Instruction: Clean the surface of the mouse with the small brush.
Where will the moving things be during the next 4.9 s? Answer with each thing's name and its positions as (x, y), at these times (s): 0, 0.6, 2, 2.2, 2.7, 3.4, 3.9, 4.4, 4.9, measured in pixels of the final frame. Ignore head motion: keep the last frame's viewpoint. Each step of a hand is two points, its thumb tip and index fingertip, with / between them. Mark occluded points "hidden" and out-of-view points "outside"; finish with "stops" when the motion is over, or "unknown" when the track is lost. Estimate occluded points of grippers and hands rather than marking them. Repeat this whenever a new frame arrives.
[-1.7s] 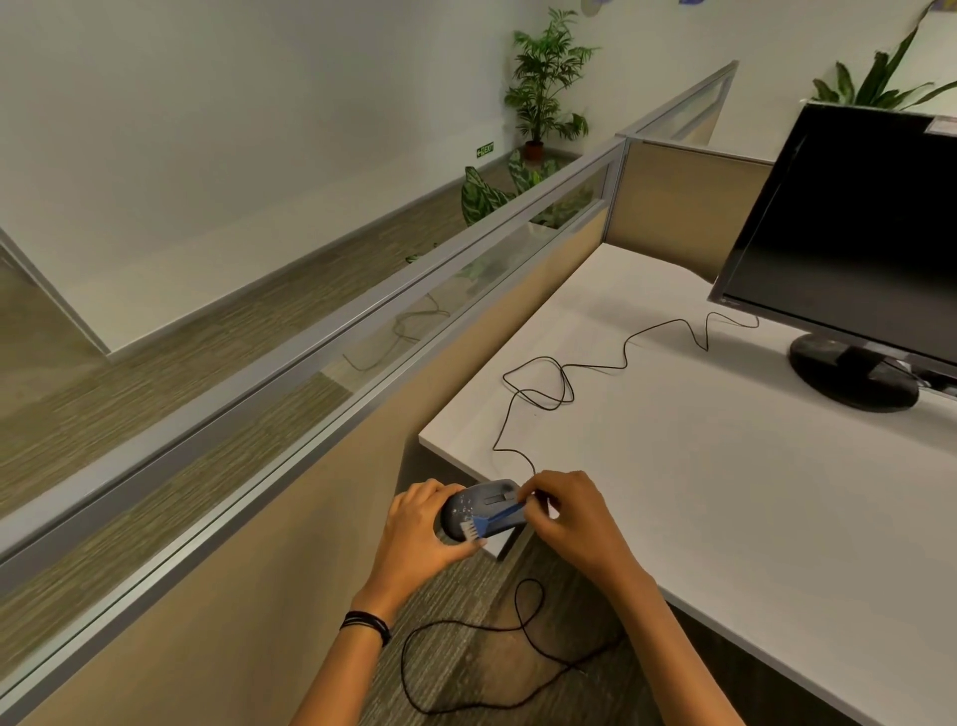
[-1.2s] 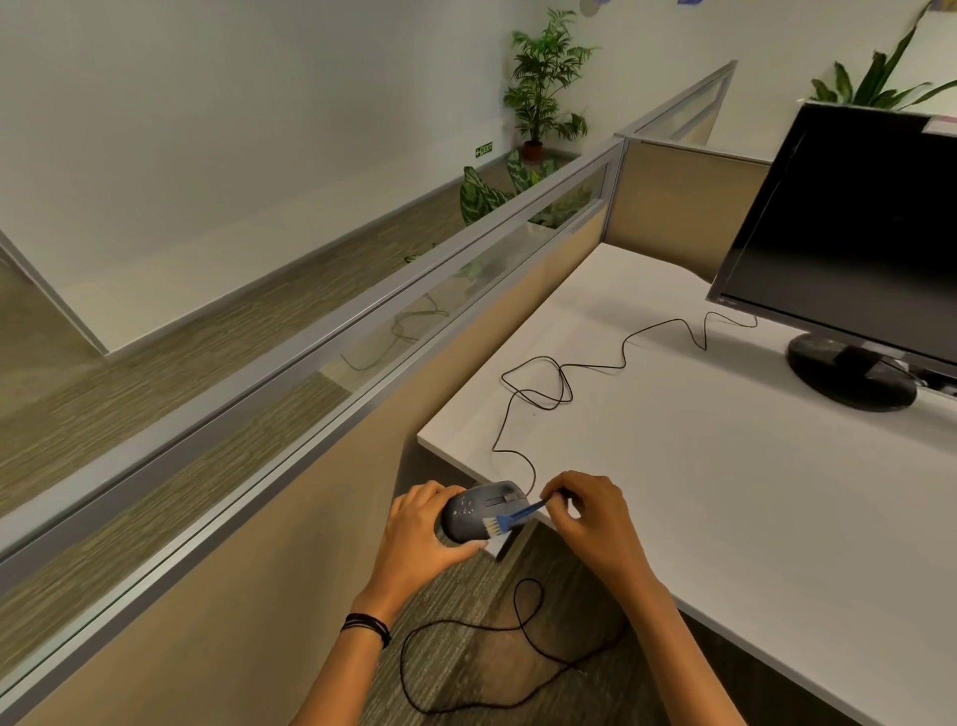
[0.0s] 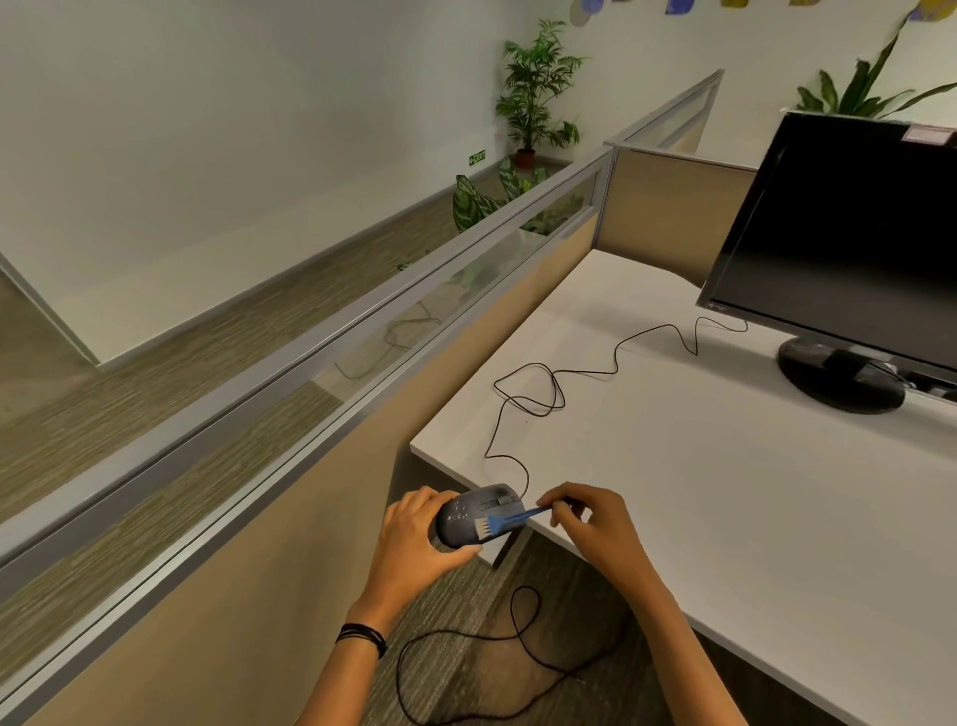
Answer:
small blue brush: (519, 516) (537, 519) (529, 505) (518, 486) (532, 501) (536, 501) (543, 494) (531, 497) (503, 505)
right hand: (555, 502)/(536, 506) (568, 494)/(550, 503) (549, 487)/(535, 498) (551, 476)/(529, 482) (562, 486)/(540, 494) (571, 486)/(550, 489) (581, 482)/(560, 486) (569, 485)/(547, 487) (535, 492)/(517, 495)

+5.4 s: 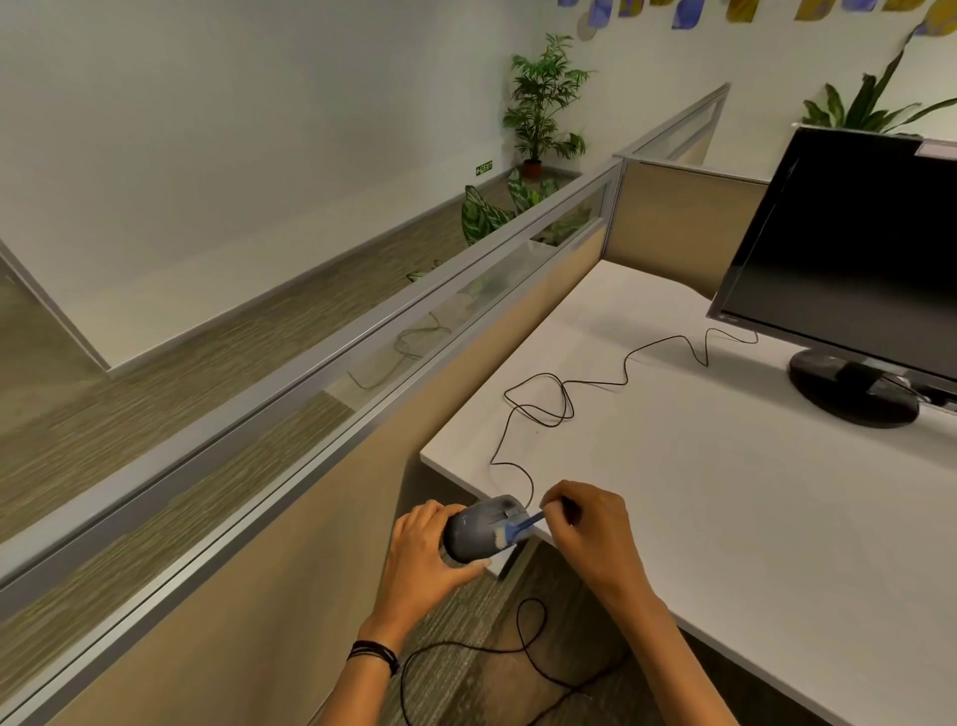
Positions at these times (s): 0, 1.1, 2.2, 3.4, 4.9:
small blue brush: (531, 521) (504, 514) (506, 530) (508, 506) (531, 504)
left hand: (492, 559)/(469, 511) (497, 561)/(471, 511) (507, 561)/(480, 512) (511, 562)/(483, 508) (494, 554)/(469, 506)
right hand: (548, 501)/(537, 510) (525, 501)/(512, 507) (522, 509)/(514, 519) (532, 485)/(520, 496) (564, 493)/(545, 496)

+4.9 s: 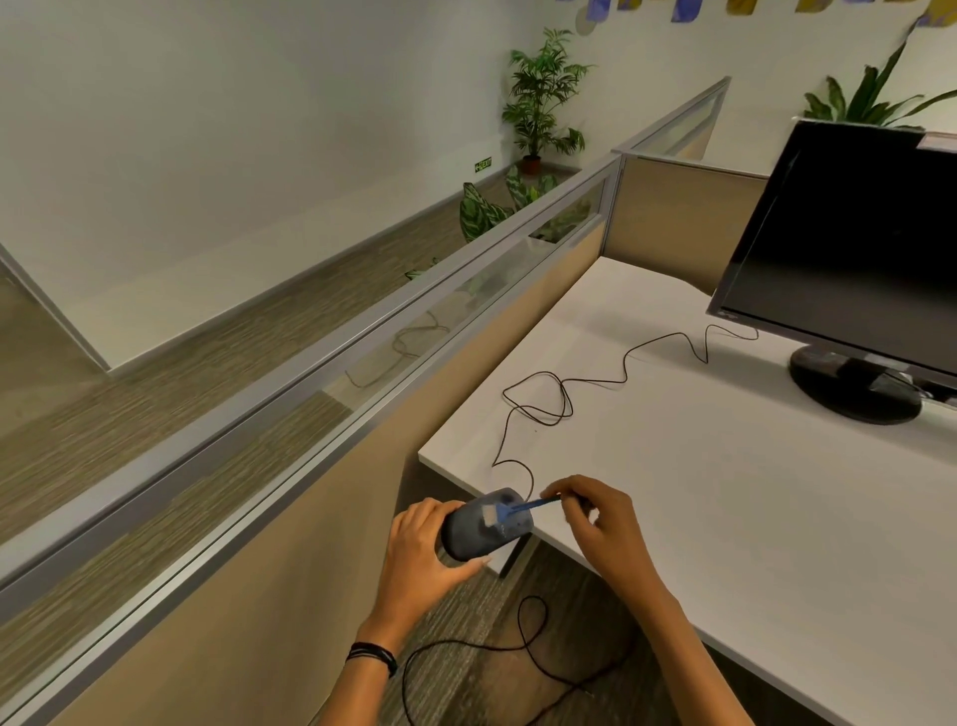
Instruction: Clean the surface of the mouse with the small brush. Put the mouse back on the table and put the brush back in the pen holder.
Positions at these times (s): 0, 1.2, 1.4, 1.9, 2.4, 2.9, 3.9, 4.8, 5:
dark gray wired mouse: (486, 524) (482, 519) (483, 522) (483, 522) (485, 513) (484, 506) (587, 475) (620, 458) (618, 458)
small blue brush: (528, 504) (571, 505) (548, 488) (544, 502) (534, 497) (544, 503) (688, 474) (798, 468) (817, 465)
left hand: (491, 555)/(467, 507) (485, 552)/(462, 502) (486, 554)/(463, 505) (488, 555)/(465, 504) (489, 543)/(467, 495) (490, 537)/(466, 490) (596, 503)/(572, 466) (643, 489)/(613, 463) (644, 490)/(612, 464)
right hand: (561, 493)/(542, 496) (590, 492)/(576, 495) (576, 487)/(558, 481) (565, 490)/(550, 492) (568, 495)/(546, 494) (579, 495)/(558, 493) (730, 487)/(705, 476) (841, 480)/(817, 469) (862, 475)/(837, 464)

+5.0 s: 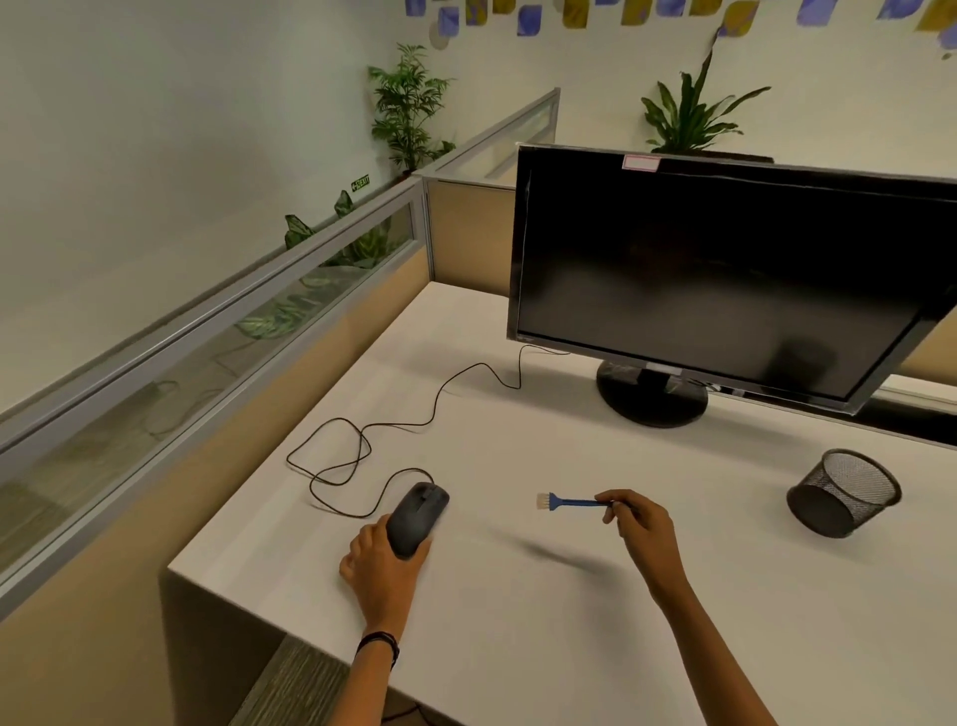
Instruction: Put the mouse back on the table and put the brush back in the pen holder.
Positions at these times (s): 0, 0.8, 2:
small blue brush: (579, 503) (785, 498) (861, 482)
left hand: (435, 554)/(400, 532) (629, 506)/(614, 450) (862, 494)/(833, 441)
right hand: (618, 507)/(594, 501) (832, 519)/(806, 504) (888, 463)/(870, 467)

